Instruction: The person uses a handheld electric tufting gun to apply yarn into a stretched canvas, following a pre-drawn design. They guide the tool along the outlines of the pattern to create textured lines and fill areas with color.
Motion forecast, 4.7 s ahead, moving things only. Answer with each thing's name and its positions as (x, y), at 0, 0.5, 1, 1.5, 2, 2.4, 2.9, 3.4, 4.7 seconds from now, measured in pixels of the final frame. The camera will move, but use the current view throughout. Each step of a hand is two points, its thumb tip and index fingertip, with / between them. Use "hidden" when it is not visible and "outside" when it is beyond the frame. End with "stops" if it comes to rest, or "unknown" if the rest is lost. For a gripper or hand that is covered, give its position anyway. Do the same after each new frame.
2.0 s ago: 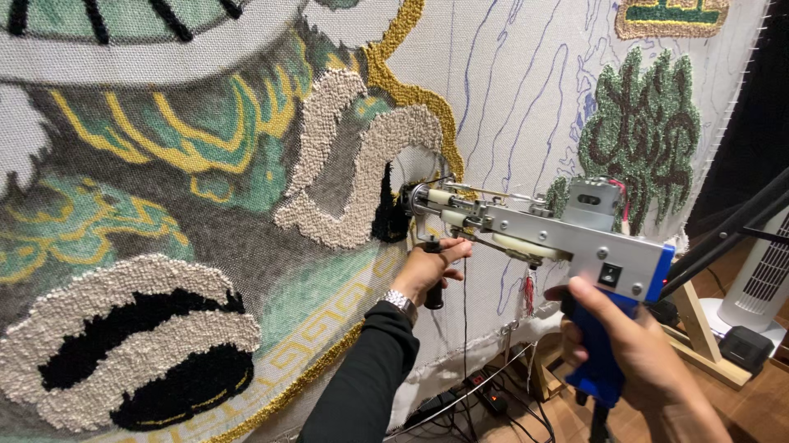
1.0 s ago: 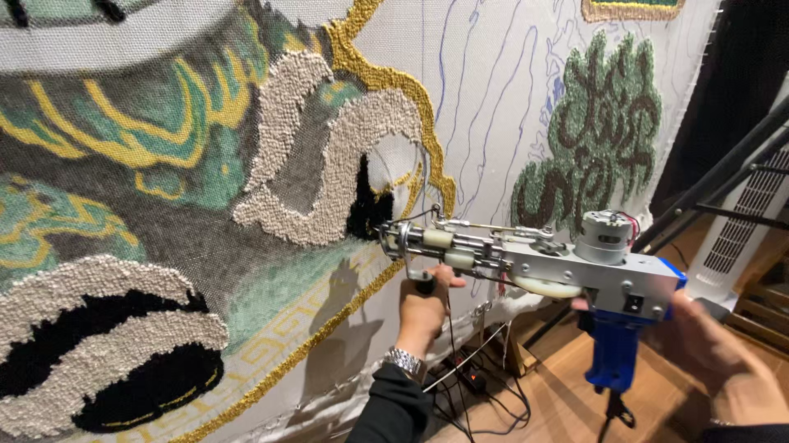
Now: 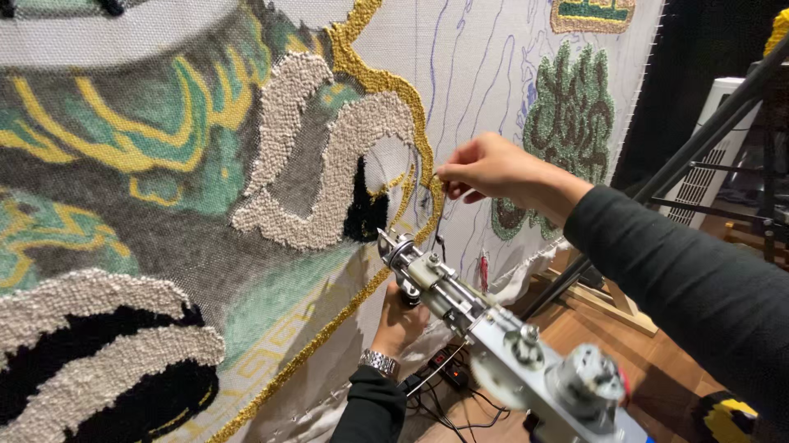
silver tufting gun with blue handle: (512, 351) (395, 360) (375, 355) (371, 353) (368, 353) (384, 348) (398, 347) (381, 340) (364, 345)
small silver scissors: hidden (462, 306) (462, 306) (462, 306) (467, 297) (515, 295) (510, 298) (518, 268) (494, 308)
black yarn strand: (428, 203) (455, 248) (430, 265) (428, 264) (427, 263) (440, 265) (445, 271) (436, 268) (434, 266)
left hand: (436, 295)/(432, 289) (443, 277)/(441, 253) (441, 279)/(452, 265) (435, 280)/(449, 272) stops
right hand: (439, 168)/(444, 184) (496, 236)/(493, 242) (466, 271)/(463, 283) (461, 317)/(466, 308) (465, 311)/(465, 314) (520, 293)/(509, 299) (507, 316)/(512, 326) (530, 278)/(524, 284) (500, 349)/(514, 340)

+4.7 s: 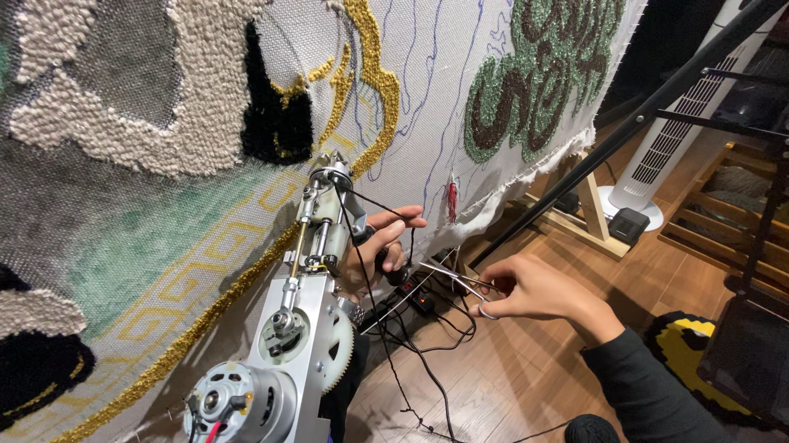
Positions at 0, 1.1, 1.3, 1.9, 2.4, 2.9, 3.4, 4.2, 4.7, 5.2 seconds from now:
silver tufting gun with blue handle: (300, 308) (301, 309) (297, 313) (303, 316) (302, 316) (292, 321) (317, 310) (351, 310) (365, 317) (464, 357)
small silver scissors: (466, 284) (473, 264) (473, 259) (458, 247) (437, 248) (425, 248) hidden hidden hidden hidden
black yarn strand: (385, 208) (386, 210) (378, 209) (380, 212) (379, 212) (378, 204) (409, 195) (438, 204) (428, 218) (430, 212)
left hand: (396, 227)/(415, 212) (397, 228)/(415, 211) (392, 228)/(411, 211) (394, 229)/(412, 212) (392, 230)/(411, 212) (393, 225)/(411, 205) (428, 221)/(449, 199) (444, 216)/(459, 208) (436, 231)/(443, 219) (419, 246)/(415, 227)
right hand: (475, 311)/(494, 297) (480, 295)/(486, 298) (473, 267)/(462, 270) (464, 242)/(458, 244) (445, 250)/(440, 250) (465, 212)/(460, 219) (604, 142)/(549, 140) (505, 211)/(497, 234) (531, 181)/(525, 204) (517, 152)/(503, 142)

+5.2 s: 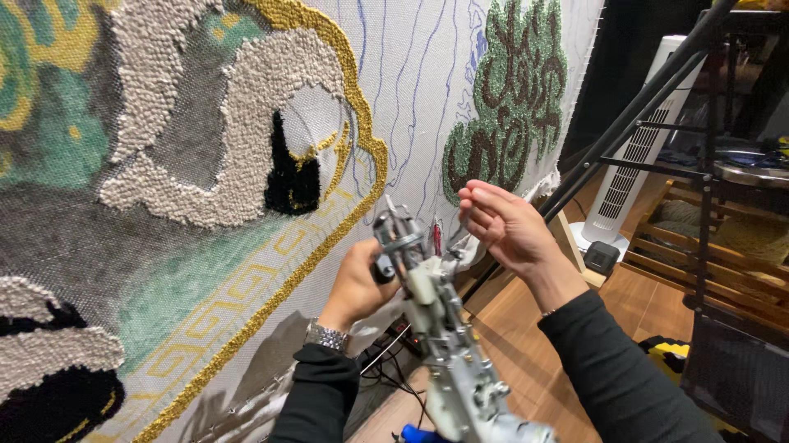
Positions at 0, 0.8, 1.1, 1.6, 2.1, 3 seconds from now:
silver tufting gun with blue handle: (456, 363) (482, 353) (479, 338) (466, 306) (455, 322) (449, 344)
black yarn strand: (418, 242) (422, 232) (414, 228) (432, 228) (417, 230) (430, 251)
red yarn threader: (436, 236) hidden hidden hidden (467, 230) (468, 264)
left hand: (411, 271)/(406, 256) (426, 271)/(417, 218) (421, 263)/(418, 255) (379, 246)/(378, 219) (368, 246)/(366, 221) (375, 257)/(375, 226)
right hand: (482, 191)/(471, 183) (425, 244)/(403, 228) (414, 242)/(395, 221) (440, 164)/(443, 163) (454, 130)/(450, 129) (434, 220)/(419, 209)

